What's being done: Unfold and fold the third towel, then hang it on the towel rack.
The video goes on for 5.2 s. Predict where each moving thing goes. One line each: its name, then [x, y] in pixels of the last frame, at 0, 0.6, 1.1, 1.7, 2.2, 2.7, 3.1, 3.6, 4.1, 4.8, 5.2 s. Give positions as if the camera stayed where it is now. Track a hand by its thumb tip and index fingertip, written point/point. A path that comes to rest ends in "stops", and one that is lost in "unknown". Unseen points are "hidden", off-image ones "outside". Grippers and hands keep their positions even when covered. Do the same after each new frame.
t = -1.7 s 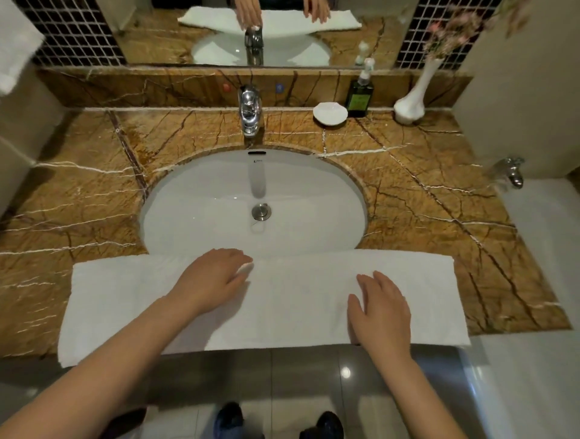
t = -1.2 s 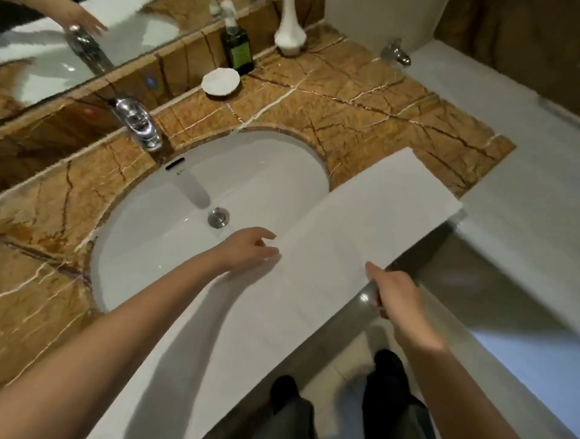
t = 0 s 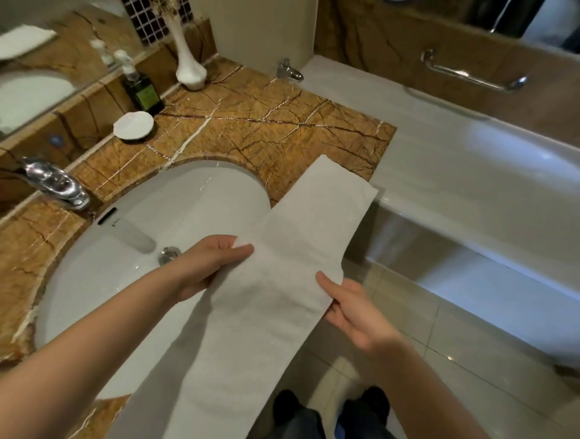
white hand towel: [267, 294] [252, 210] [147, 123] outside hidden hidden hidden hidden hidden hidden hidden
left hand: [255, 250]/[258, 259] [185, 109]/[188, 126] outside unknown
right hand: [314, 276]/[303, 275] [303, 148]/[295, 119] outside unknown

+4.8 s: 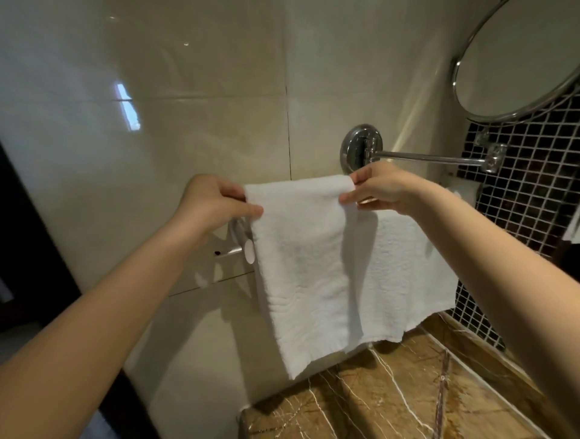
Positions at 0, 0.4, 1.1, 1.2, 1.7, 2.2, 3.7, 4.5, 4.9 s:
white hand towel: [306, 270] [311, 292] [319, 302] [316, 303] [313, 295] [311, 292] [302, 285] [294, 281] [293, 279]
left hand: [261, 213]/[253, 200] [260, 233]/[244, 234] [272, 247]/[273, 245] [268, 274]/[269, 273] [267, 268]/[267, 279] [270, 267]/[278, 273] [285, 348]/[281, 355] [298, 380]/[292, 369] [298, 381]/[292, 371]
right hand: [339, 202]/[337, 195] [339, 227]/[343, 220] [338, 227]/[335, 212] [348, 243]/[352, 231] [336, 248]/[329, 250] [332, 251]/[325, 252] [330, 327]/[347, 345] [324, 345]/[324, 337] [326, 351]/[323, 343]

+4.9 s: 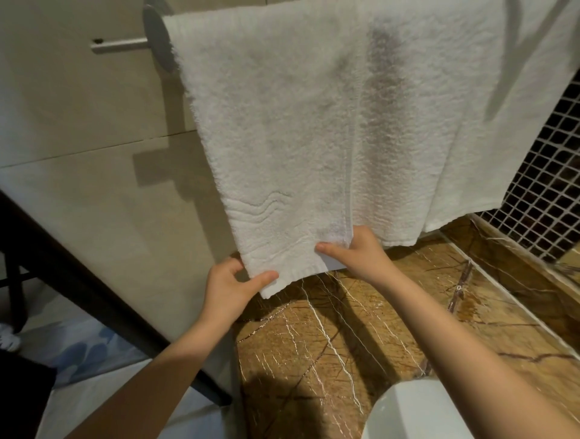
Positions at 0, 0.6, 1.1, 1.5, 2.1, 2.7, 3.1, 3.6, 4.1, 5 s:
white hand towel: [275, 147] [274, 145] [276, 146] [280, 150] [281, 161] [285, 162] [284, 144] [257, 153] [257, 160] [261, 182]
left hand: [276, 274]/[269, 262] [277, 282]/[268, 265] [280, 285]/[269, 274] [275, 280]/[266, 275] [208, 154]/[212, 125] [222, 37]/[227, 6] [304, 28]/[299, 1] unknown
right hand: [315, 245]/[313, 235] [318, 263]/[319, 247] [324, 252]/[330, 239] [256, 303]/[258, 294] [260, 295]/[258, 293] [262, 290]/[260, 309] [317, 269]/[311, 268] [333, 226]/[324, 227] [327, 236]/[323, 239] [411, 211]/[390, 214]

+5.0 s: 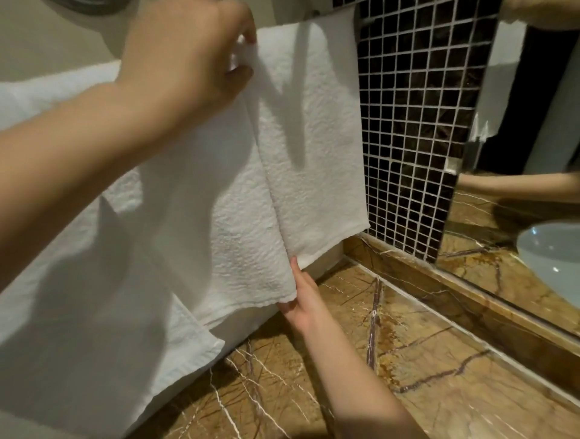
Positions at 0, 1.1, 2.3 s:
white hand towel: [82, 317] [82, 317] [101, 282]
left hand: [246, 56]/[249, 26] [172, 68]/[177, 64] outside
right hand: [289, 257]/[276, 264] [245, 82]/[232, 30] outside

